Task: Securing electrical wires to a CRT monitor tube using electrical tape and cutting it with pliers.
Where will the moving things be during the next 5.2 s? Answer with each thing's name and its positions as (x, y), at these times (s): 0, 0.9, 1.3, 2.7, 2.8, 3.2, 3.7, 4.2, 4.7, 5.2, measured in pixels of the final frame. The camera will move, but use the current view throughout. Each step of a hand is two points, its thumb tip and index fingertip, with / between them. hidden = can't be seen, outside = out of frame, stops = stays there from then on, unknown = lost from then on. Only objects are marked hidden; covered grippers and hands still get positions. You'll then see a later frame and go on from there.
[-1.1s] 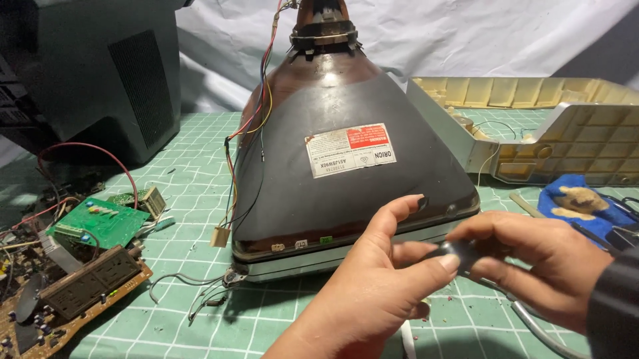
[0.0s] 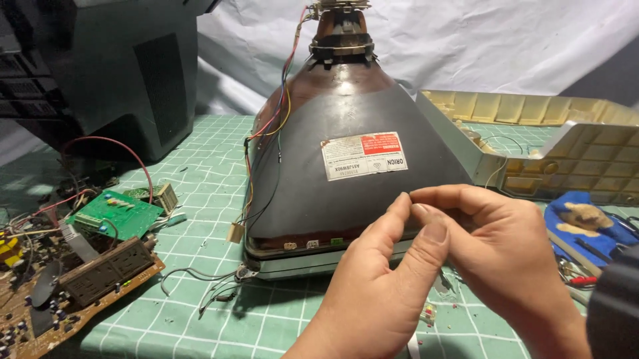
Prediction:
piece of black electrical tape: hidden (376, 182) (350, 193) (362, 155) (355, 145) (292, 132) (283, 136) stops
multicolored wire bundle with white connector: (258, 138) (258, 138) (258, 138) (267, 139) (268, 137) (270, 137) (274, 138) stops
left hand: (440, 224)/(416, 190) (357, 202)/(354, 190) (333, 198)/(340, 204) (266, 152)/(269, 157) (269, 146)/(273, 151) (277, 141)/(275, 135) (281, 143)/(278, 138) (283, 143)/(279, 137) (269, 147)/(281, 137) (286, 141)/(283, 139)
right hand: (417, 217)/(410, 200) (389, 181)/(385, 183) (383, 164)/(356, 192) (369, 155)/(368, 153) (358, 145)/(360, 145) (295, 137)/(297, 139) (282, 142)/(287, 142) (277, 138)/(279, 144) (285, 140)/(284, 146) (297, 131)/(287, 138)

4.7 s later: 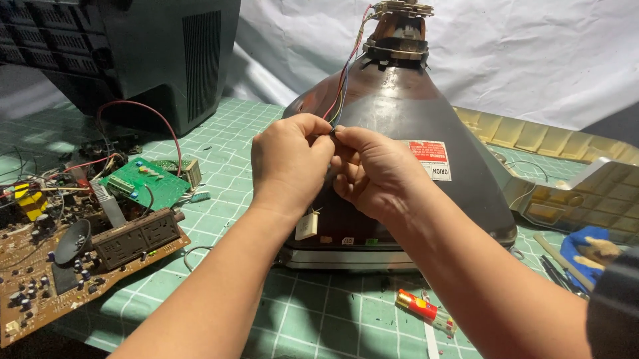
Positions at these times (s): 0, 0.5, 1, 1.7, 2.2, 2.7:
left hand: (321, 139)/(333, 131) (342, 136)/(336, 134) (326, 140)/(334, 138) (330, 140)/(333, 143) (326, 132)/(325, 129) (330, 134)/(333, 134)
right hand: (336, 134)/(333, 140) (352, 127)/(339, 133) (329, 141)/(337, 144) (329, 145)/(337, 141) stops

